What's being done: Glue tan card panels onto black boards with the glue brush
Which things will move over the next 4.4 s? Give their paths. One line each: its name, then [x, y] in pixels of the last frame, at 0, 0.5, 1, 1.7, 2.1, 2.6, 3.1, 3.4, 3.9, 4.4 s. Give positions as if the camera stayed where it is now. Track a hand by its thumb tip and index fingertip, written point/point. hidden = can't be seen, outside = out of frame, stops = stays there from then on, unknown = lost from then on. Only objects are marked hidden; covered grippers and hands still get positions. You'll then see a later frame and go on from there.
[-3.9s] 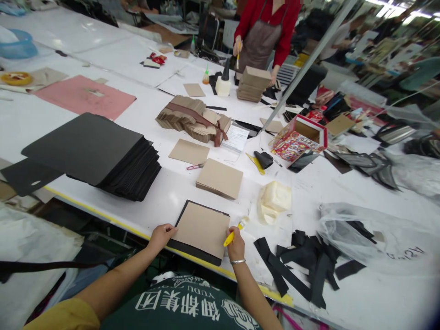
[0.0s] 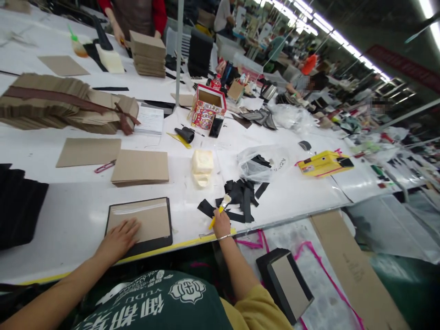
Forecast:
yellow glue brush: [219, 212] [219, 212] [195, 215] [124, 204] [158, 201] [166, 206] [164, 199] [165, 199] [166, 199] [151, 214]
black fabric strip: [210, 211] [210, 212] [190, 220] [144, 230] [142, 229] [134, 212] [135, 205] stops
left hand: [134, 238]/[139, 225] [134, 239]/[139, 224] [164, 228]/[165, 210] [124, 225]/[125, 225] [125, 223]/[125, 227] [107, 213]/[107, 224] [112, 207]/[109, 217] [113, 207]/[111, 217] [114, 207]/[109, 217] [128, 229]/[125, 211]
right hand: [215, 216]/[213, 213] [218, 217]/[215, 214] [189, 220]/[189, 213] [121, 207]/[120, 207] [150, 204]/[149, 202] [158, 208]/[161, 207] [158, 201]/[161, 198] [160, 200]/[162, 198] [161, 201]/[163, 197] [152, 216]/[146, 213]

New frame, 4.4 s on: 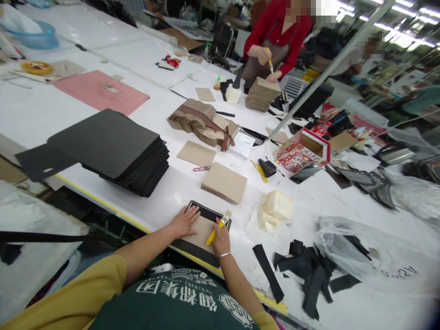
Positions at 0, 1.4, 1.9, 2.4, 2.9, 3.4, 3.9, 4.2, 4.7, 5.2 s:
yellow glue brush: [217, 230] [221, 239] [232, 244] [255, 237] [278, 230] [291, 240] [267, 204] [221, 175] [242, 169] [254, 203]
black board: [103, 142] [191, 226] [205, 234] [204, 234] [201, 240] stops
left hand: [197, 231]/[201, 214] [186, 267]/[198, 257] unknown
right hand: [216, 232]/[213, 226] [214, 235]/[218, 235] [225, 244]/[229, 240] unknown

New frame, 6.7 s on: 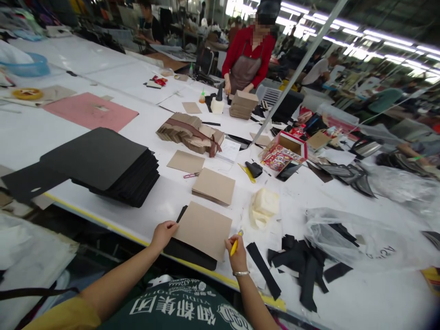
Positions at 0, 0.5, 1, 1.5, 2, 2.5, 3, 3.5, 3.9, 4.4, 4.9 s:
yellow glue brush: [236, 243] [226, 243] [226, 242] [224, 241] [224, 240] [223, 241] [225, 237] [197, 212] [236, 233] [255, 264] [253, 253]
left hand: [178, 224]/[178, 226] [175, 228]/[173, 233] [176, 228]/[173, 233] [176, 228]/[173, 233] [175, 228]/[172, 232] [174, 228]/[172, 232] [181, 229]/[187, 224] [190, 243]/[196, 235] stops
right hand: [227, 240]/[231, 240] [221, 240]/[222, 241] [221, 239]/[222, 240] [221, 241]/[222, 238] [220, 239]/[221, 238] [220, 242]/[221, 239] [220, 236]/[224, 232] [195, 210]/[194, 211] [233, 230]/[231, 231] [254, 265]/[254, 259] [251, 255]/[251, 251]

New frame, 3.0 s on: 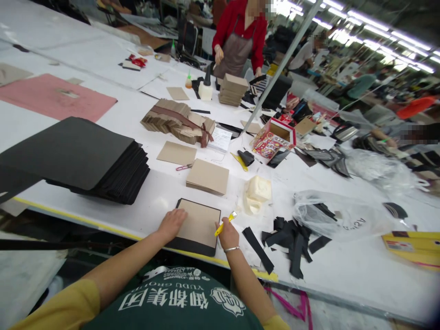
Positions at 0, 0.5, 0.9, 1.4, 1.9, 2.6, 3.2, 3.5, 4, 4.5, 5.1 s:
yellow glue brush: [223, 225] [194, 204] [234, 220] [252, 246] [250, 236] [226, 233] [224, 212] [222, 209] [222, 209] [224, 212] [202, 208]
black fabric strip: [258, 249] [258, 249] [258, 249] [257, 250] [257, 250] [211, 230] [199, 211] [199, 208] [200, 206] [195, 205] [195, 205]
black board: [69, 150] [69, 150] [69, 150] [69, 150] [69, 150] [69, 150] [69, 150] [69, 150] [69, 150] [69, 150] [58, 149]
left hand: [180, 222]/[185, 216] [189, 234]/[194, 226] [188, 234]/[195, 227] [191, 234]/[196, 227] [191, 234]/[196, 228] [212, 223]/[210, 224] [185, 203]/[183, 208] [184, 202]/[181, 207] [184, 201]/[181, 207] [170, 200]/[168, 197] [93, 179]/[89, 175]
right hand: [218, 224]/[222, 220] [192, 202]/[191, 203] [231, 218]/[229, 218] [251, 246]/[250, 242] [248, 238]/[247, 234] [217, 237]/[221, 229] [218, 213]/[221, 208] [217, 210]/[220, 205] [217, 209]/[220, 204] [220, 212]/[223, 207] [193, 211]/[194, 205]

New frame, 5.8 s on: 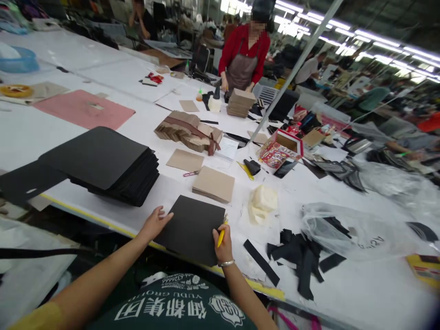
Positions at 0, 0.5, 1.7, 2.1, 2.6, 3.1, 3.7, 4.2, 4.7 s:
yellow glue brush: [222, 234] [224, 237] [216, 165] [244, 177] [245, 213] [239, 213] [236, 234] [230, 236] [227, 233]
tan card panel: [214, 183] [214, 183] [214, 183] [214, 183] [214, 183] [214, 175] [204, 218] [201, 229] [200, 227]
black board: [192, 229] [197, 234] [197, 240] stops
left hand: [173, 218]/[168, 210] [178, 225]/[178, 222] [217, 205]/[221, 194] [219, 197]/[222, 192] [221, 197]/[220, 194] [208, 182]/[208, 179] [192, 225]/[189, 215] [176, 228]/[175, 235] [176, 228]/[171, 236]
right hand: [215, 230]/[218, 231] [219, 234]/[222, 232] [214, 164]/[213, 167] [241, 175]/[240, 177] [241, 210]/[239, 205] [235, 209]/[235, 208] [229, 229]/[232, 231] [225, 232]/[226, 234] [222, 230]/[223, 232]

